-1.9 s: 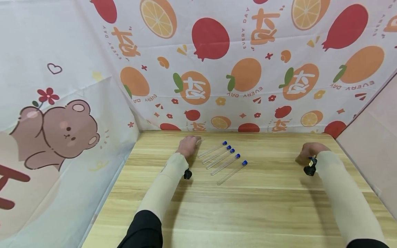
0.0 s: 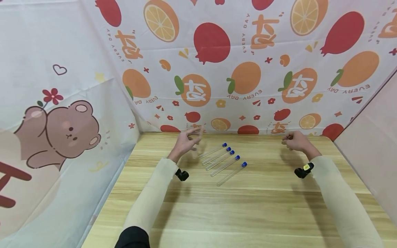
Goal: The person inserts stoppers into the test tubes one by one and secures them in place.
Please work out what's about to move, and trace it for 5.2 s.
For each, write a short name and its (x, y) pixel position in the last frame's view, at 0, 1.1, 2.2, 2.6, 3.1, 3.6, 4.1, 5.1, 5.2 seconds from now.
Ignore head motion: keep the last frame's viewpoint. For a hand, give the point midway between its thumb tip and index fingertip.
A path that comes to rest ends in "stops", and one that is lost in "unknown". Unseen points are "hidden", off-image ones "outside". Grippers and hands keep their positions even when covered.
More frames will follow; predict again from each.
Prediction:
clear test tube: (199, 141) (210, 143) (217, 144) (220, 144) (221, 144) stops
blue stopper: hidden (266, 125) (244, 118) (238, 118) (231, 123) stops
left hand: (191, 132) (203, 133) (210, 137) (213, 136) stops
right hand: (273, 143) (255, 122) (234, 116) (227, 116) (220, 120) (218, 123) stops

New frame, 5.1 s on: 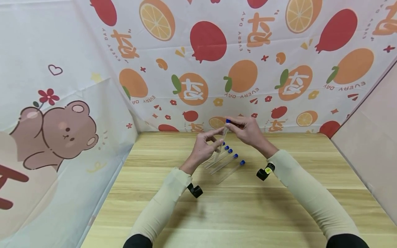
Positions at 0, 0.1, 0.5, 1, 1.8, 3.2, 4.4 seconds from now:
clear test tube: (221, 142) (222, 142) (222, 144) (221, 142) (216, 126) (205, 139) (208, 146)
blue stopper: (228, 121) (229, 122) (227, 124) (226, 122) (225, 110) (217, 131) (219, 140)
left hand: (214, 134) (214, 134) (215, 136) (213, 134) (200, 135) (185, 145) (187, 147)
right hand: (215, 122) (216, 122) (216, 123) (215, 123) (213, 110) (212, 135) (215, 138)

